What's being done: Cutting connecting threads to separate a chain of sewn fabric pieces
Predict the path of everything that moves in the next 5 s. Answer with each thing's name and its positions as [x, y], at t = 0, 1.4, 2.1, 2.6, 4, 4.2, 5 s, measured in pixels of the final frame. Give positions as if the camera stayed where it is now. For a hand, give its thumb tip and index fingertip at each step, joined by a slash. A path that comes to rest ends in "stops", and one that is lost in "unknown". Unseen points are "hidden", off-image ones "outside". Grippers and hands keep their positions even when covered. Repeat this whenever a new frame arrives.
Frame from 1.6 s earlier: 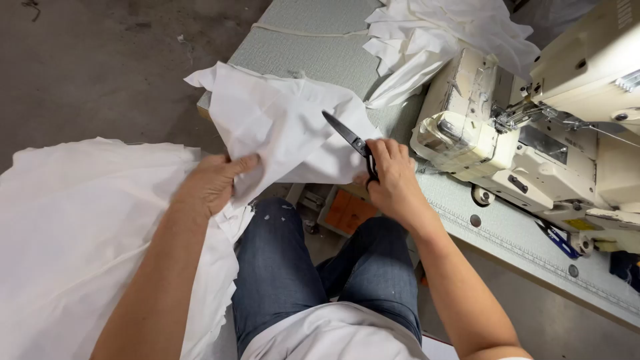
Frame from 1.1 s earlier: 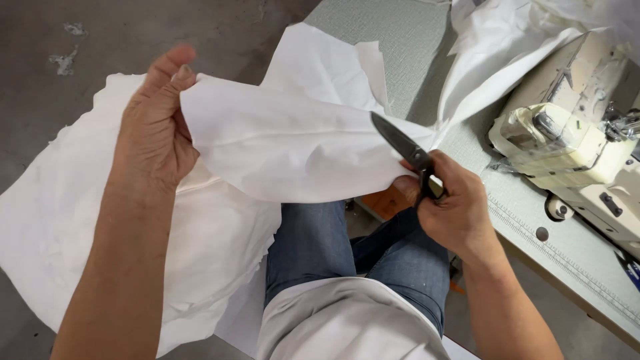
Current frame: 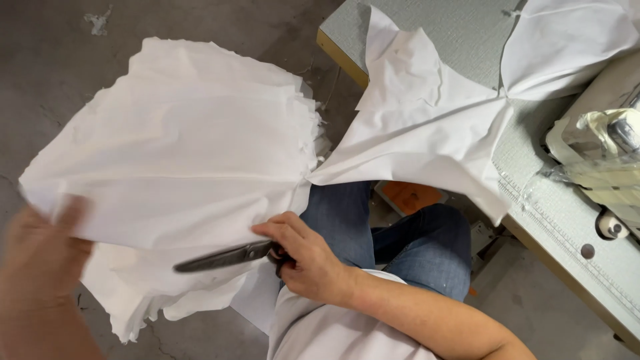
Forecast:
black-handled scissors: [250, 252] [314, 199] [426, 200] [531, 187] [269, 221] [266, 236] [346, 200]
white sewn fabric piece: [180, 170] [192, 178] [192, 178] [192, 178] hidden hidden hidden
white sewn fabric piece: [420, 125] [430, 115] [430, 115] [435, 133] [194, 150] [202, 163] [179, 169]
white sewn fabric piece: [565, 45] [565, 45] [565, 45] [565, 45] [427, 93] [416, 97] [416, 97]
left hand: [81, 197]/[83, 179] [295, 179]/[290, 187] [340, 161]/[329, 105] [382, 134]/[379, 139] [106, 143]/[100, 144] [101, 149]/[50, 138] [302, 158]/[296, 159]
right hand: [293, 255]/[256, 229] [303, 249]/[308, 190] [394, 203]/[423, 167] [505, 168]/[518, 175] [261, 250]/[255, 228] [260, 268]/[256, 249] [361, 248]/[329, 196]

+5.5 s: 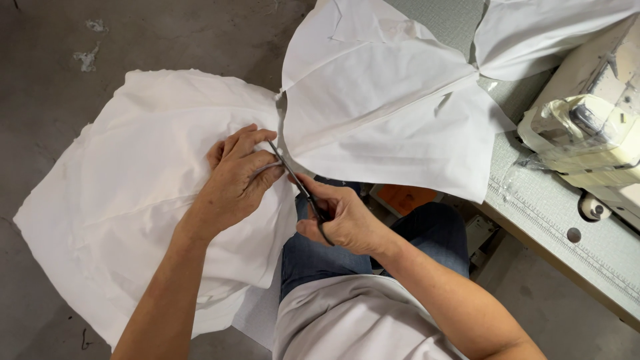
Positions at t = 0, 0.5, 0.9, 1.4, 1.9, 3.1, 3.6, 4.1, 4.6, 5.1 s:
black-handled scissors: [302, 188] [477, 116] [492, 124] [327, 228] [340, 232] [344, 180] [481, 150] [458, 114] [462, 147] [439, 145]
white sewn fabric piece: [385, 105] [381, 77] [384, 105] [207, 175] [212, 169] [212, 169] [212, 169] [212, 169] [212, 169] hidden
white sewn fabric piece: [545, 35] [545, 35] [545, 35] [454, 70] [397, 70] [397, 70] [379, 102] [336, 137] [319, 141] [267, 136]
left hand: [285, 170]/[279, 171] [355, 136]/[301, 127] [342, 118]/[336, 107] [61, 118]/[36, 82] [189, 144]/[192, 129] [326, 153]/[311, 113] [330, 103]/[340, 106] [273, 114]/[292, 119] [263, 102]/[268, 104] [139, 62]/[171, 88]
right hand: [294, 227]/[293, 176] [437, 158]/[482, 130] [476, 155]/[494, 161] [303, 267]/[327, 261] [333, 282]/[323, 217] [334, 229]/[331, 171] [448, 158]/[451, 151] [407, 137]/[428, 119] [408, 149]/[436, 152] [399, 161]/[415, 152]

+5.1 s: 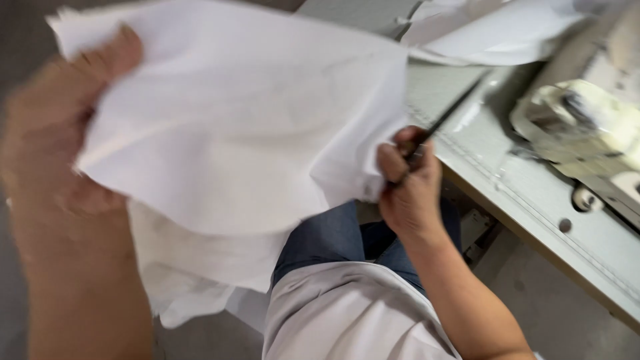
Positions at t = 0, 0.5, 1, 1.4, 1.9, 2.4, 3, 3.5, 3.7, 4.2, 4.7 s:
black-handled scissors: [427, 135] [299, 197] [295, 215] [296, 222] [306, 228] [313, 246] [316, 205] [291, 185] [295, 188] [409, 32] outside
white sewn fabric piece: [250, 120] [202, 176] [182, 184] [184, 185] [183, 193] [165, 200] [155, 175] stops
white sewn fabric piece: [490, 35] [386, 64] [374, 75] [374, 75] [374, 75] [374, 75] [374, 75] [374, 75] [374, 75] [361, 72] [359, 60]
left hand: [114, 39]/[151, 68] [104, 172]/[75, 149] [90, 217]/[67, 201] [102, 207]/[37, 194] [104, 195]/[68, 177] [308, 166]/[291, 163] [272, 169]/[270, 170] [276, 170]/[273, 173] [271, 174]/[274, 174] [319, 142]/[318, 142] [273, 77]/[270, 70]
right hand: [387, 150]/[403, 141] [282, 230]/[288, 216] [280, 250]/[277, 230] [286, 253]/[279, 232] [290, 257]/[285, 231] [295, 267]/[293, 242] [324, 240]/[303, 201] [280, 226]/[280, 171] [290, 229]/[282, 174] [431, 75]/[416, 33] outside

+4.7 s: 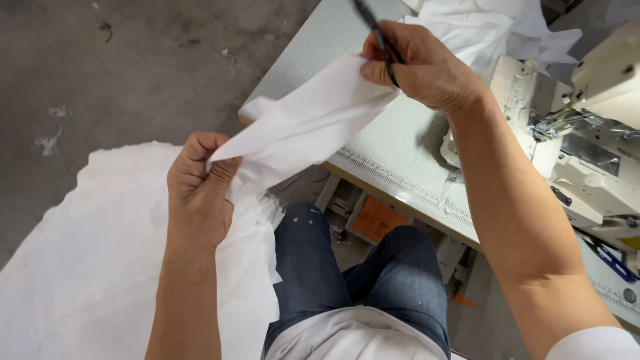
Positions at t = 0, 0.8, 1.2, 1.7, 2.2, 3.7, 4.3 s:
black-handled scissors: [378, 35] [551, 124] [559, 119] [480, 121] [319, 84] [296, 229] [253, 253]
white sewn fabric piece: [305, 125] [427, 138] [434, 139] [350, 162] [173, 104] [136, 269] [119, 276]
left hand: [234, 152]/[230, 148] [434, 39]/[420, 65] [440, 40]/[437, 62] [275, 162]/[276, 167] outside [252, 242]/[244, 224] [234, 234]/[232, 239]
right hand: [366, 71]/[370, 63] [513, 153]/[520, 138] [521, 146]/[534, 139] [474, 170]/[481, 149] [282, 98]/[301, 73] [295, 258]/[287, 226] [255, 301]/[248, 242]

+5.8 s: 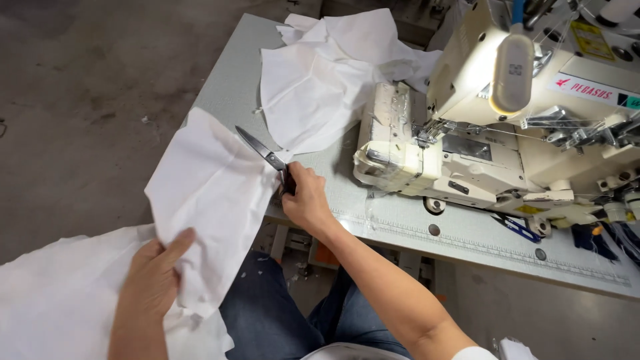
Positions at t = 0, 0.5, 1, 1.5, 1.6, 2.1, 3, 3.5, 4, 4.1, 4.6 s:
black-handled scissors: [274, 161] [327, 180] [257, 289] outside [222, 356] [216, 342] [176, 332] [178, 327] [196, 289] [259, 222] [338, 172]
white sewn fabric piece: [215, 200] [199, 254] outside outside outside outside outside outside outside stops
white sewn fabric piece: [310, 95] [310, 95] [243, 172] [221, 205] [221, 205] [221, 205] [221, 205] [221, 205] [221, 205] [221, 205] [227, 207]
left hand: [187, 231]/[189, 238] [107, 279]/[102, 265] outside outside outside/[56, 354] [164, 323]/[160, 313] [148, 328]/[146, 327] [147, 323]/[144, 325] [168, 315]/[158, 299] [146, 283]/[129, 262] [155, 217]/[152, 207]
right hand: [292, 193]/[286, 182] [306, 189]/[298, 178] outside/[212, 354] outside outside/[210, 347] outside/[204, 344] outside/[157, 325] outside/[162, 317] [210, 328]/[195, 279] [258, 261]/[258, 234] [323, 192]/[328, 186]

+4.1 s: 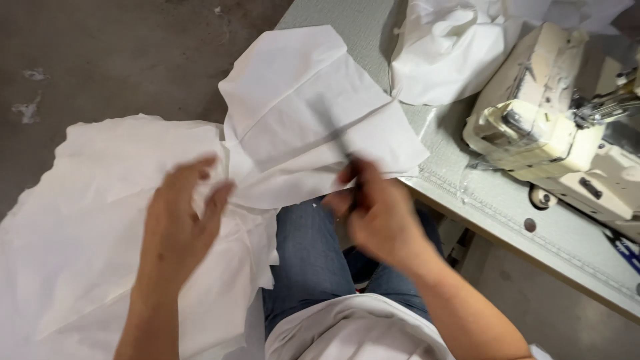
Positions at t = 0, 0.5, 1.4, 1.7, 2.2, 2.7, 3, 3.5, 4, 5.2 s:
black-handled scissors: [348, 158] [452, 126] [252, 264] [250, 276] [304, 266] [277, 264] [266, 254] [251, 248] [251, 247] [451, 131]
white sewn fabric piece: [310, 120] [317, 131] [90, 241] [132, 256] [117, 251] [101, 253] [91, 257] [89, 262] [95, 258] [107, 262]
white sewn fabric piece: [450, 52] [450, 52] [338, 148] [313, 150] [313, 150] [313, 150] [313, 150] [313, 150] [313, 150] [328, 163]
left hand: [228, 187]/[212, 160] [246, 120]/[241, 108] outside [17, 270]/outside [250, 225]/[245, 222] [229, 234]/[248, 202] [224, 235]/[200, 164] [227, 241]/[174, 168] [228, 241]/[176, 172] [248, 161]/[237, 149]
right hand: [336, 198]/[343, 170] [424, 145]/[433, 140] [273, 301]/[256, 289] [267, 315]/[249, 297] [316, 316]/[293, 268] [288, 310]/[267, 262] [274, 302]/[255, 248] [260, 295]/[238, 245] [262, 288]/[234, 241] [411, 163]/[422, 141]

